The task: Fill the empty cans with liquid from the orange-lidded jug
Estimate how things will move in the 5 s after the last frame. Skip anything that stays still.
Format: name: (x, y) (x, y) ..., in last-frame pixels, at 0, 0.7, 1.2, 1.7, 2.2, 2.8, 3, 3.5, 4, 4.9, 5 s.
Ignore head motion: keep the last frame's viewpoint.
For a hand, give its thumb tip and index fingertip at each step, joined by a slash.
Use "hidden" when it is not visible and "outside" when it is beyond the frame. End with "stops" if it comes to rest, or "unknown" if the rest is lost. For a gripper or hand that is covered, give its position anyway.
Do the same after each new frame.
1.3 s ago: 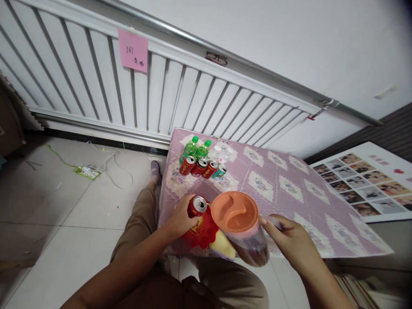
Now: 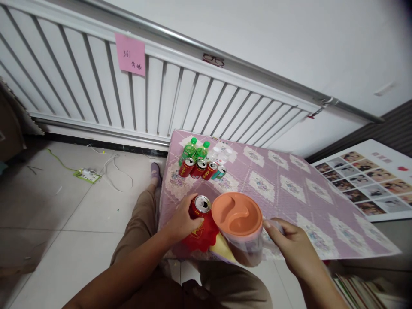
clear jug with orange lid: (239, 227) (256, 229) (254, 197) (232, 187) stops
red drink can: (200, 209) (206, 211) (198, 218) stops
yellow cloth: (221, 249) (221, 249) (221, 249) (221, 249) (221, 249) (228, 244) (234, 246) (208, 209) (210, 212) (207, 229) (205, 230)
left hand: (199, 219)/(197, 195) (204, 221)/(205, 197) (196, 227)/(197, 206) stops
right hand: (260, 221)/(264, 233) (289, 230)/(290, 248) (282, 207)/(278, 219) (250, 195)/(247, 204) (252, 209)/(251, 206) (237, 236)/(239, 232) (244, 236)/(247, 227) (217, 213)/(205, 201) (220, 215)/(206, 210) (218, 235)/(206, 225) (216, 236)/(204, 227)

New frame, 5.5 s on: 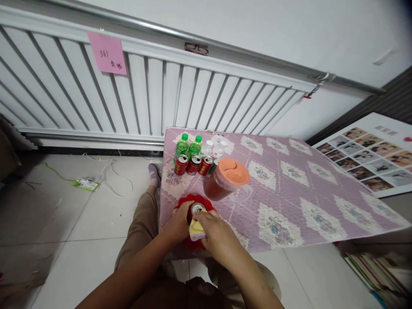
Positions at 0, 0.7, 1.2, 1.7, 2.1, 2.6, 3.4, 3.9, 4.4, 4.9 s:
red drink can: (196, 212) (195, 215) (196, 215) (196, 210) (197, 216) (197, 216) (199, 218) (200, 218) (213, 225) (276, 234)
yellow cloth: (197, 228) (208, 206) (216, 223) (196, 229) (221, 220) (214, 228) (229, 237) (225, 236) (232, 233) (232, 233)
left hand: (198, 223)/(195, 203) (197, 224)/(194, 203) (197, 223)/(194, 203) (196, 220)/(194, 202) (196, 223)/(194, 203) (195, 224)/(193, 202) (194, 223)/(193, 203) (195, 224)/(194, 203) (203, 230)/(205, 206) (186, 186)/(184, 181)
right hand: (208, 234)/(193, 222) (221, 211)/(204, 204) (228, 226)/(209, 218) (210, 238)/(192, 226) (232, 230)/(217, 216) (227, 237)/(212, 221) (243, 222)/(246, 209) (224, 228)/(228, 213) (201, 230)/(208, 207) (252, 233)/(260, 222)

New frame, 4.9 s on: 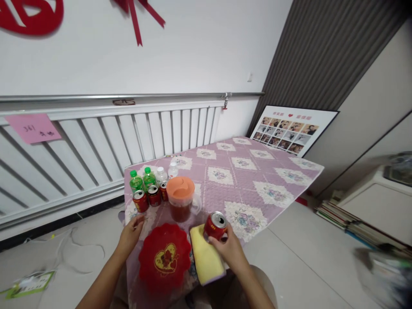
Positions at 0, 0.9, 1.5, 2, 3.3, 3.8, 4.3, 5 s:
red drink can: (216, 227) (218, 184) (215, 181) (214, 180) (211, 183) stops
red drink can: (140, 201) (140, 201) (140, 201) (140, 201) (140, 201) (141, 199) (140, 199) (145, 224)
left hand: (144, 220)/(144, 215) (145, 223)/(146, 223) (146, 224)/(147, 224) (146, 223)/(147, 223) (143, 221)/(141, 216) (146, 205)/(139, 197) (146, 204)/(139, 198) (148, 236)/(141, 219)
right hand: (210, 235)/(215, 220) (213, 189)/(218, 184) (210, 186)/(216, 181) (209, 187)/(217, 180) (216, 218)/(217, 216) stops

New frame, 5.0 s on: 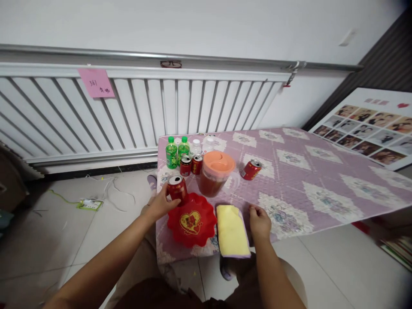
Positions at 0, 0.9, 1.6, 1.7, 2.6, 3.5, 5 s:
clear jug with orange lid: (215, 173) (215, 173) (215, 173) (215, 173) (215, 173) (239, 196) (229, 215)
red drink can: (177, 188) (189, 209) (190, 210) (191, 210) (192, 208) (191, 208) (190, 206)
left hand: (180, 199)/(175, 183) (189, 220)/(188, 199) (189, 222)/(189, 201) (189, 222)/(189, 201) (190, 222)/(189, 201) (189, 220)/(188, 199) (186, 221)/(184, 198)
right hand: (251, 207)/(249, 206) (251, 206)/(248, 206) (250, 207)/(248, 207) (250, 206)/(248, 206) (230, 169)/(231, 179) (263, 182)/(270, 198) (242, 196)/(260, 211)

